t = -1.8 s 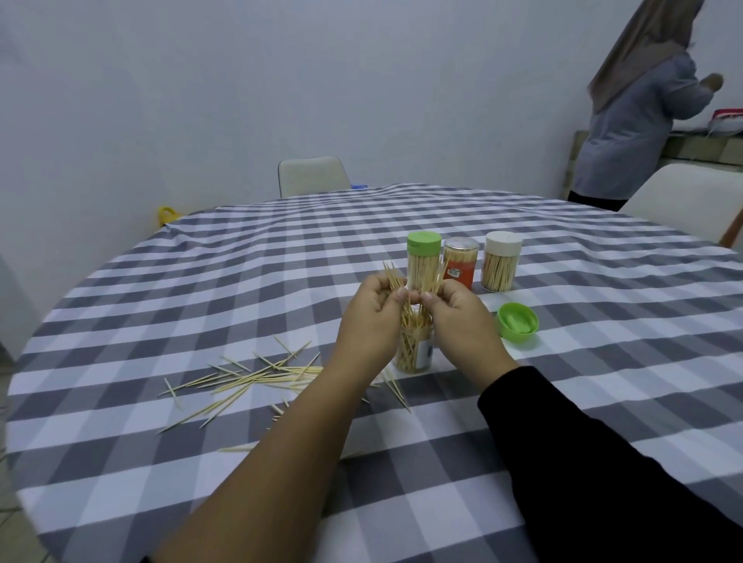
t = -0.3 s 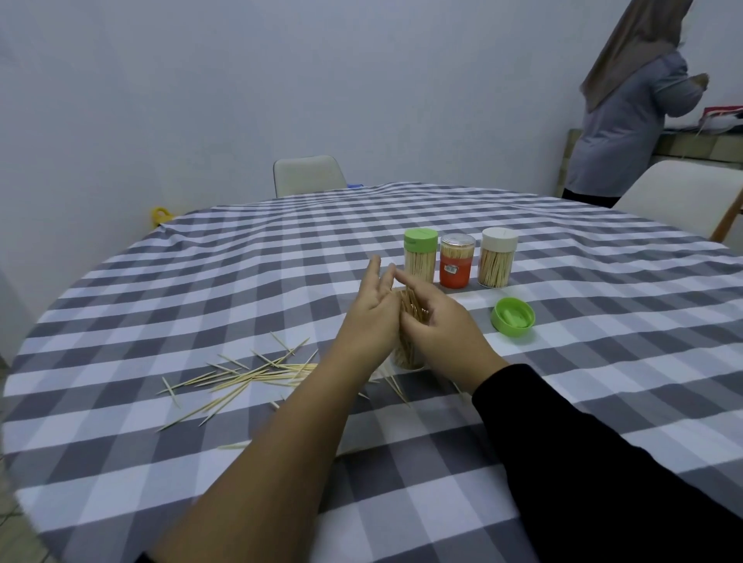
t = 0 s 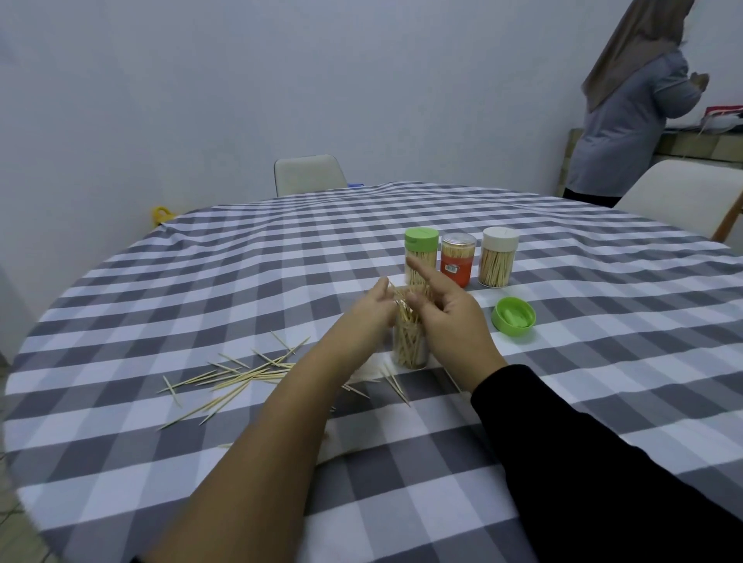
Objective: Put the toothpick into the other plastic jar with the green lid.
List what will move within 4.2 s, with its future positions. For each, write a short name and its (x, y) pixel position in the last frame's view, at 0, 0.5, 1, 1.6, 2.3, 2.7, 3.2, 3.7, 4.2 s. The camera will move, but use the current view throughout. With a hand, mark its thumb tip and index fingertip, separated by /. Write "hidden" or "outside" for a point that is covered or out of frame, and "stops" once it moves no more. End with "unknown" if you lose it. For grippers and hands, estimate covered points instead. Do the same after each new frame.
bunch of wooden toothpicks: (253, 374) (253, 374) (253, 374) (253, 374) (253, 374) (253, 374) (253, 374) (253, 374) (254, 394)
left hand: (410, 300)/(401, 277) (421, 338)/(425, 275) (427, 334)/(412, 272) (431, 335)/(419, 270) (425, 335)/(402, 271) (413, 344)/(364, 267) (223, 350)/(179, 338) (252, 343)/(257, 323) (261, 381)/(268, 381)
right hand: (407, 292)/(400, 252) (402, 289)/(404, 258) (413, 287)/(402, 268) (429, 280)/(412, 279) (415, 293)/(407, 289) (452, 289)/(440, 285) (439, 369)/(442, 369) (364, 370)/(362, 389) (331, 372)/(330, 391)

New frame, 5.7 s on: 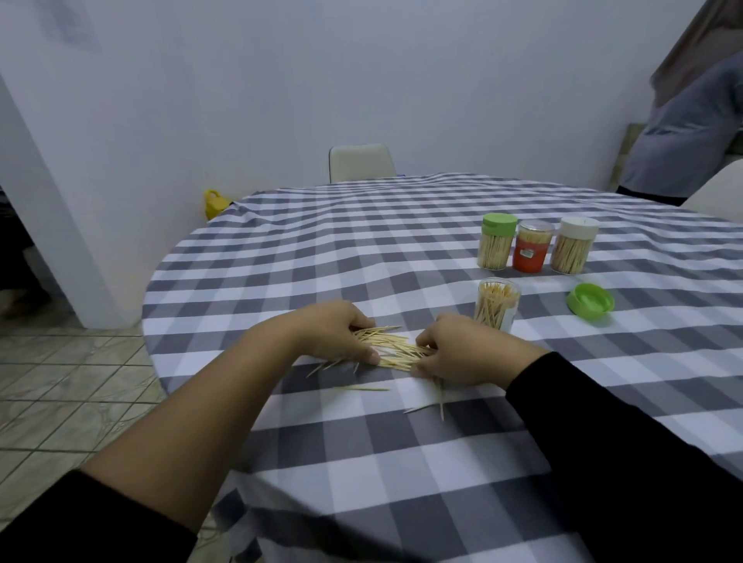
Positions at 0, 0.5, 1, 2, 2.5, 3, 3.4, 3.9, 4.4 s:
bunch of wooden toothpicks: (391, 347) (393, 344) (410, 337) (522, 227) (543, 242) (524, 271) (517, 279) (506, 286) (499, 287)
small bunch of wooden toothpicks: hidden hidden hidden (421, 261) (466, 252) (485, 277) (490, 282) (493, 286) hidden
left hand: (381, 355)/(378, 332) (381, 362)/(390, 324) (372, 336)/(388, 323) (421, 257)/(426, 252) (467, 244)/(460, 234) (487, 265)/(480, 256) (492, 264)/(485, 250) (485, 265)/(503, 255) (509, 316)/(508, 274)
right hand: (406, 365)/(421, 358) (417, 345)/(414, 341) (439, 332)/(435, 330) (508, 219)/(497, 223) (525, 242)/(512, 244) (511, 259)/(503, 257) (516, 259)/(505, 249) (519, 264)/(504, 252) (493, 271)/(484, 237)

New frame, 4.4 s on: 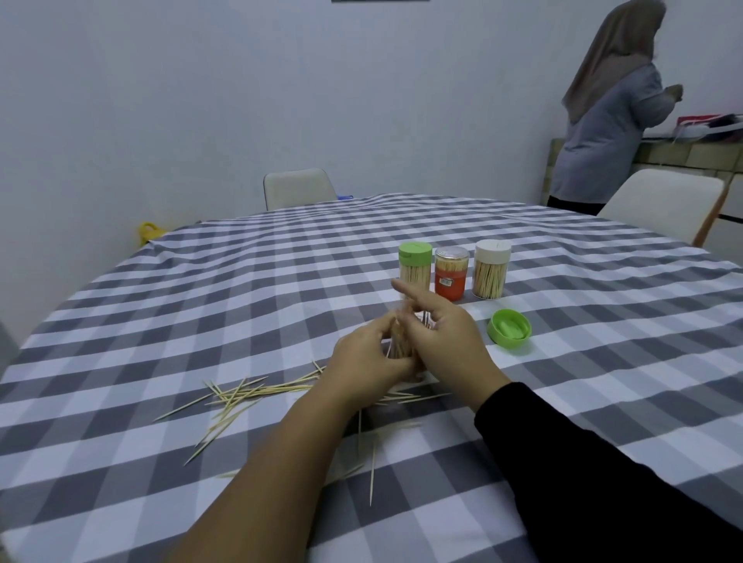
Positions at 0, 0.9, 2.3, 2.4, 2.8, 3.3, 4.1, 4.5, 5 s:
open clear plastic toothpick jar: (404, 352) (405, 345) (450, 328) (454, 326) (442, 338) stops
bunch of wooden toothpicks: (261, 391) (261, 391) (261, 391) (261, 391) (297, 390) (304, 400) (304, 406) (291, 401) (294, 399)
left hand: (421, 358)/(419, 310) (424, 353)/(399, 282) (287, 353)/(295, 328) (251, 365)/(266, 337) (235, 371)/(244, 360) (249, 373)/(263, 351) (288, 377)/(285, 357) (289, 420)/(289, 367) (285, 407)/(281, 353)
right hand: (400, 311)/(387, 275) (416, 299)/(408, 272) (409, 343)/(391, 326) (394, 341)/(383, 342) (374, 349)/(371, 355) (373, 385)/(361, 381) (344, 371)/(332, 351) (305, 408)/(306, 352) (324, 395)/(314, 351)

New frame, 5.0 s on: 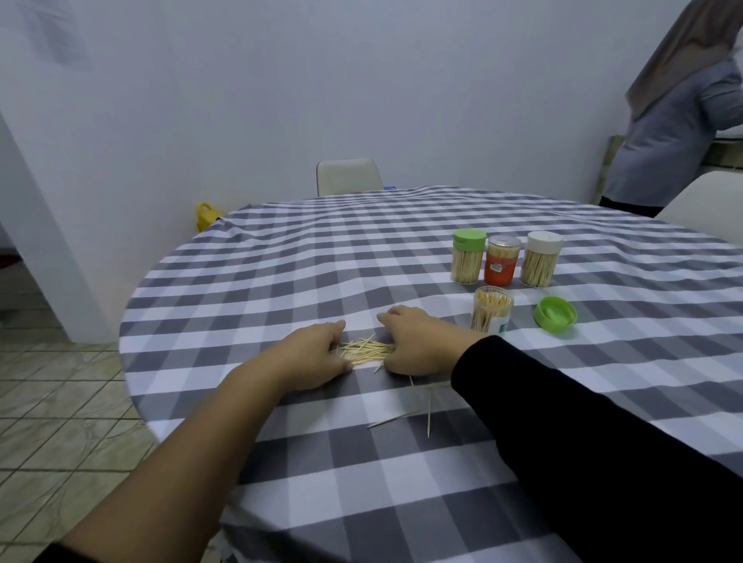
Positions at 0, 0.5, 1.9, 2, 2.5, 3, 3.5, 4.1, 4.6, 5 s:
bunch of wooden toothpicks: (365, 351) (367, 352) (401, 306) (422, 285) (526, 242) (503, 279) (499, 290) stops
small bunch of wooden toothpicks: hidden hidden (370, 305) (374, 290) (458, 241) (482, 284) (484, 291) (486, 290) hidden hidden
left hand: (352, 359)/(347, 317) (336, 350)/(352, 320) (350, 323)/(358, 313) (367, 299)/(372, 297) (465, 237)/(466, 227) (486, 278)/(487, 268) (485, 276)/(484, 273) (485, 280)/(491, 271) (493, 272)/(483, 246) (511, 324)/(497, 255)
right hand: (385, 353)/(375, 317) (396, 348)/(390, 344) (427, 320)/(418, 320) (432, 298)/(427, 303) (519, 246)/(504, 251) (497, 281)/(484, 281) (497, 289)/(486, 286) (498, 264)/(503, 253) (496, 261)/(497, 255) (527, 255)/(503, 258)

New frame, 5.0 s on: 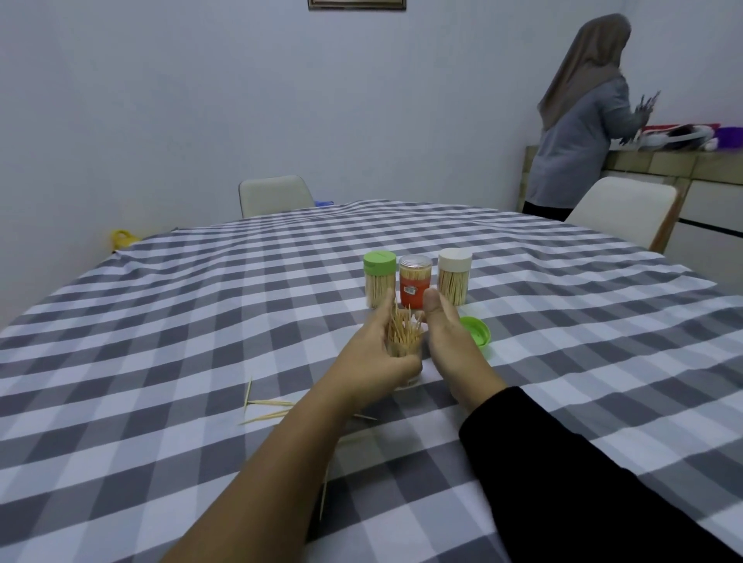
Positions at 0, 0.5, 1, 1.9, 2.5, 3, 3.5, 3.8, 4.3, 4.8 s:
bunch of wooden toothpicks: (404, 326) (401, 323) (391, 336) (398, 341) hidden hidden hidden hidden hidden hidden
bunch of wooden toothpicks: (271, 409) (271, 409) (271, 409) (271, 409) (271, 409) (271, 409) (306, 445) (300, 447) (292, 432) (286, 423)
left hand: (418, 358)/(400, 282) (413, 370)/(408, 314) (407, 368)/(386, 296) (418, 360)/(385, 286) (369, 358)/(344, 316) (246, 382)/(229, 399) (312, 408)/(307, 405) (304, 469)/(310, 409) (278, 427)/(291, 368) (281, 402)/(297, 386)
right hand: (427, 281)/(410, 283) (367, 323)/(382, 280) (389, 315)/(380, 293) (392, 327)/(392, 316) (383, 296)/(389, 283) (329, 414)/(337, 388) (314, 471)/(345, 440) (353, 435)/(348, 431) (338, 410)/(339, 390) (313, 396)/(308, 365)

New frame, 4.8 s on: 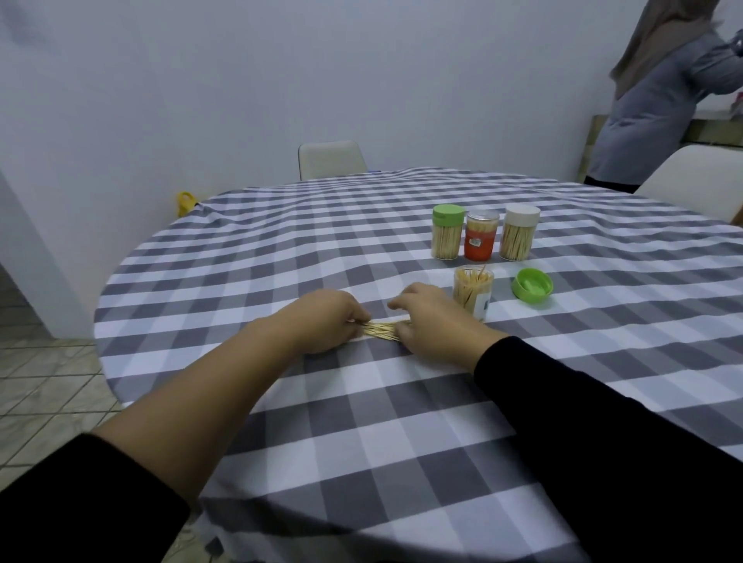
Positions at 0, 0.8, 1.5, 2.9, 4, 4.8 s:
bunch of wooden toothpicks: (380, 330) (396, 329) (408, 337) (473, 264) (477, 264) (471, 274)
left hand: (362, 324)/(373, 315) (368, 327)/(365, 320) (362, 330)/(361, 328) (462, 255)/(467, 257) (470, 249)/(481, 238) (476, 301)/(469, 252)
right hand: (393, 320)/(385, 297) (413, 312)/(411, 316) (443, 325)/(434, 328) (480, 249)/(467, 244) (481, 254)/(470, 236) (466, 255)/(455, 248)

